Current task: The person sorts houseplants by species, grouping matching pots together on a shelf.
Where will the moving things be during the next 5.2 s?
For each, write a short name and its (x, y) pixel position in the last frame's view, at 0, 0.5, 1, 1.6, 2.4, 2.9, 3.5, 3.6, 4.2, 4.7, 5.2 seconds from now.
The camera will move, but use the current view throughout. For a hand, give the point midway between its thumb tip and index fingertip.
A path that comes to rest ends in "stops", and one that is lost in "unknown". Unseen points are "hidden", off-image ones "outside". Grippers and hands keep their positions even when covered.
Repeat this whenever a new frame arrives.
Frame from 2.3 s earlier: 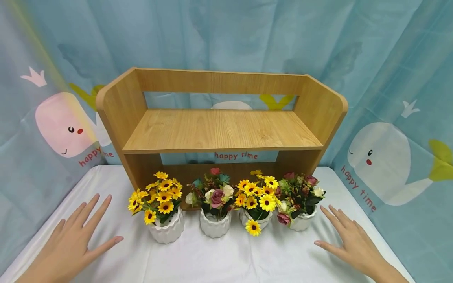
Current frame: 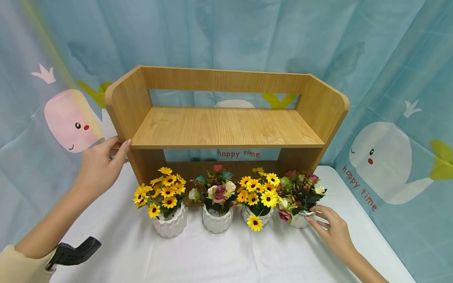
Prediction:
white pot of mauve and cream roses: (301, 202) (301, 202) (301, 203) (307, 204) (321, 199) (328, 195) (336, 184) (337, 180) (335, 162) (327, 140) (316, 123)
right hand: (306, 217) (303, 219) (305, 220) (311, 222) (327, 220) (337, 218) (349, 208) (351, 204) (351, 184) (345, 162) (332, 142)

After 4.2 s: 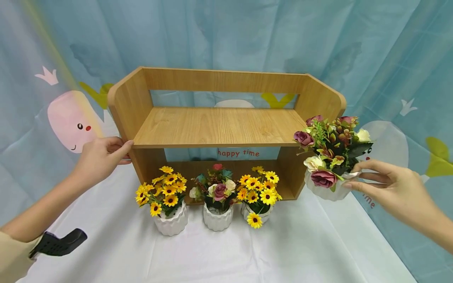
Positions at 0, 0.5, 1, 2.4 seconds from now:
white pot of mauve and cream roses: (332, 160) (324, 139) (313, 121) (255, 94)
right hand: (348, 181) (342, 160) (329, 140) (265, 110)

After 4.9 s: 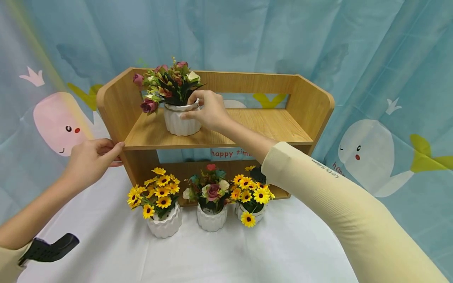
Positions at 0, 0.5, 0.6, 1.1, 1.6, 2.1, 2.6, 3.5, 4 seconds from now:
right hand: (178, 112) (181, 108) (182, 106) (186, 106) (186, 127) (181, 157) (175, 176) (173, 202) (184, 209)

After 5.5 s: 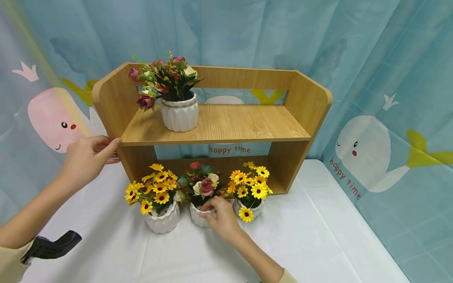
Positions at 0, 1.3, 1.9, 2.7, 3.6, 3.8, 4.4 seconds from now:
white pot of pink, teal and cream roses: (202, 197) (200, 199) (202, 197) (203, 190) (215, 183) (216, 180) (226, 165)
right hand: (196, 215) (198, 216) (201, 213) (204, 207) (219, 198) (221, 197) (232, 181)

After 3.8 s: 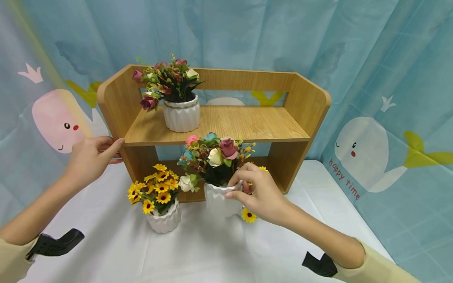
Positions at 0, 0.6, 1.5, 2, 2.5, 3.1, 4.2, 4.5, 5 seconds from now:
white pot of pink, teal and cream roses: (220, 176) (228, 161) (237, 129) (242, 115) (251, 101) (255, 93) stops
right hand: (223, 196) (233, 180) (241, 143) (247, 128) (253, 113) (259, 104) (257, 107) (257, 107) (265, 106)

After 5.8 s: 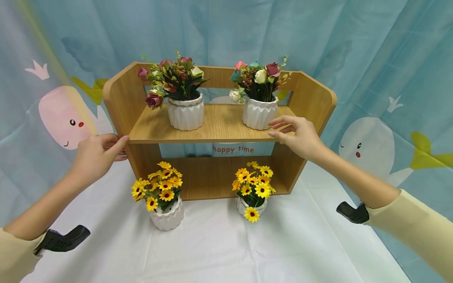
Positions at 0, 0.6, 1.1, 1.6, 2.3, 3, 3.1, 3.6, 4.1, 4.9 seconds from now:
white pot of yellow sunflowers: (253, 192) (253, 192) (253, 192) (253, 192) (253, 192) (253, 192) (253, 192) (254, 191) (250, 189) (233, 179)
right hand: (267, 129) (269, 164) (271, 181) (269, 193) (259, 204) (253, 201) (253, 201) (254, 201) (251, 198) (234, 186)

